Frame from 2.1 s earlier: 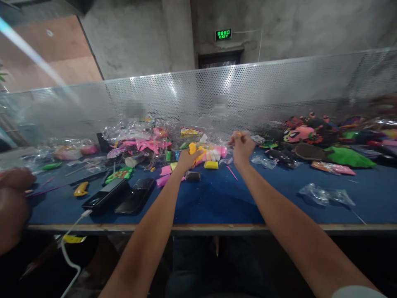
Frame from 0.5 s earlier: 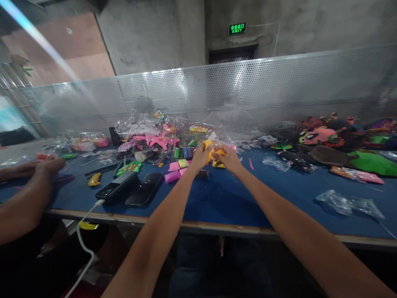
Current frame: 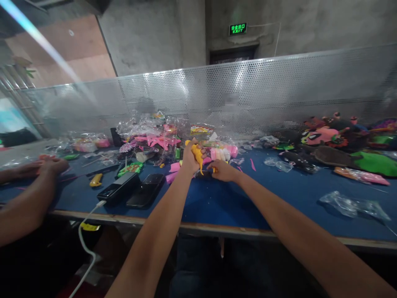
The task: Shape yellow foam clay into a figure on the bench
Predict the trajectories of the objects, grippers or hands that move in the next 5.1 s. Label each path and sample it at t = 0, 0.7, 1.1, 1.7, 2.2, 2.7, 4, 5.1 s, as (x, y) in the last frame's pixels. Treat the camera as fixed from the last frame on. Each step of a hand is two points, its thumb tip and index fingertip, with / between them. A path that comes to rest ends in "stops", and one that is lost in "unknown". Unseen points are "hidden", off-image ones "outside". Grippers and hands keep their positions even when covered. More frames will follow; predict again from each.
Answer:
left hand: (195, 136)/(197, 144) (193, 131)/(200, 143) (200, 134)/(201, 146) (203, 137)/(199, 145) (197, 134)/(206, 141) (201, 136)/(206, 142) (197, 136)/(207, 144) (193, 141)/(203, 142)
right hand: (213, 173)/(206, 169) (213, 163)/(210, 160) (213, 163)/(210, 161) (213, 177)/(209, 169) (215, 171)/(209, 163) (214, 172)/(208, 164) (210, 166)/(215, 170) (213, 166)/(213, 168)

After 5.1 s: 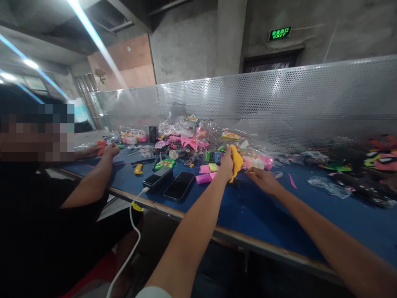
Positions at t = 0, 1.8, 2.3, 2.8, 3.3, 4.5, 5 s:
elongated yellow clay figure: (236, 162) hidden (231, 149) (237, 152) (254, 156) (251, 163) (247, 162)
yellow clay lump: (251, 171) (253, 173) (247, 181) stops
right hand: (247, 172)/(245, 175) (250, 175)/(247, 170) (249, 168)/(247, 167) (252, 159)/(250, 155) (255, 155)/(251, 151) (257, 156)/(251, 157) (250, 161)/(246, 157)

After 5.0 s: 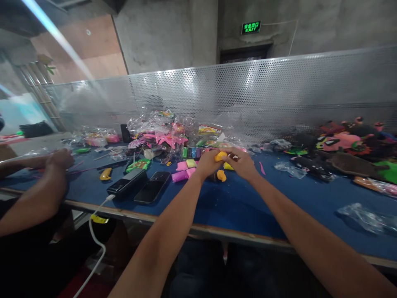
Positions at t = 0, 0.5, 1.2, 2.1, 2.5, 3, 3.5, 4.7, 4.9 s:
elongated yellow clay figure: (220, 156) (221, 159) (219, 158) (221, 157) (221, 158) (221, 159) (223, 159) (212, 153) (212, 153)
left hand: (223, 159)/(225, 155) (223, 162)/(227, 157) (221, 161)/(223, 157) (222, 161)/(225, 158) (223, 160)/(225, 158) (227, 162)/(230, 158) (229, 162)/(228, 162) (209, 141)/(214, 141) (210, 143)/(214, 140)
right hand: (221, 156)/(218, 152) (220, 160)/(216, 154) (221, 158)/(215, 155) (217, 160)/(215, 153) (220, 158)/(213, 149) (222, 159)/(215, 153) (221, 157)/(217, 156) (211, 166)/(210, 160) (209, 167)/(209, 161)

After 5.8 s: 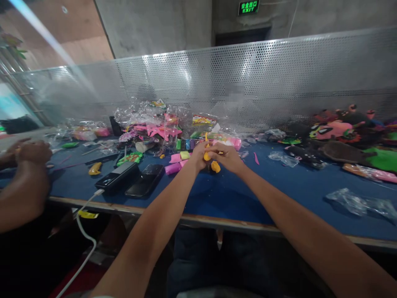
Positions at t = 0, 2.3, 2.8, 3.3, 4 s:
elongated yellow clay figure: (207, 152) hidden (202, 159) stops
yellow clay lump: (215, 166) (218, 147) (253, 129) (214, 159) (214, 159)
small rounded yellow clay piece: hidden hidden (199, 135) (213, 136) (218, 142)
right hand: (207, 154)/(204, 155) (218, 151)/(216, 151) (248, 124)/(240, 128) (224, 140)/(221, 138) (218, 144)/(216, 139)

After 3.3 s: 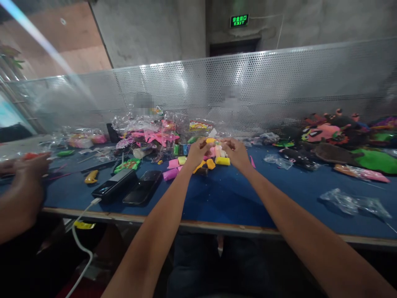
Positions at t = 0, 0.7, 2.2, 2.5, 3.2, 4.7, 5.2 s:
small rounded yellow clay piece: (210, 142) (215, 147) (217, 148) hidden hidden hidden hidden
left hand: (214, 143)/(213, 144) (214, 141)/(211, 144) (224, 151)/(221, 144) (222, 150)/(224, 144) (220, 134)/(226, 128) (217, 134)/(225, 136) (218, 136)/(228, 144)
right hand: (220, 145)/(218, 143) (215, 149)/(213, 145) (217, 144)/(220, 148) (227, 136)/(223, 140) (201, 150)/(198, 126) unknown

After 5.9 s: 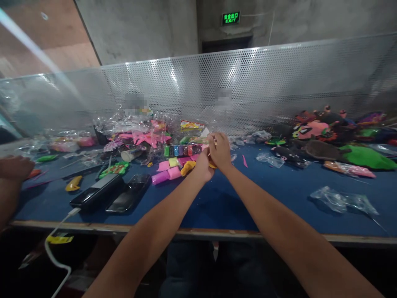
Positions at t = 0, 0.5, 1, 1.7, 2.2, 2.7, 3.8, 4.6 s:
elongated yellow clay figure: (187, 168) (187, 168) (187, 168) (185, 170) (191, 147) (208, 137) (202, 146) (200, 146)
yellow clay lump: (212, 165) (212, 165) (212, 165) (205, 162) (199, 161) (205, 159) (229, 177) (229, 177)
small rounded yellow clay piece: hidden (199, 148) (205, 143) (175, 134) (172, 133) (197, 143) (191, 142) (188, 143)
left hand: (212, 145)/(215, 147) (190, 136)/(194, 137) (208, 142)/(207, 143) (172, 130)/(174, 134) (171, 131)/(170, 134) (199, 140)/(198, 142) (193, 141)/(193, 142) (189, 140)/(190, 139)
right hand: (209, 135)/(206, 139) (198, 147)/(199, 150) (206, 141)/(207, 144) (193, 169)/(187, 161) (195, 150)/(199, 144) (204, 142)/(213, 141) (206, 152)/(207, 144) (204, 152)/(207, 144)

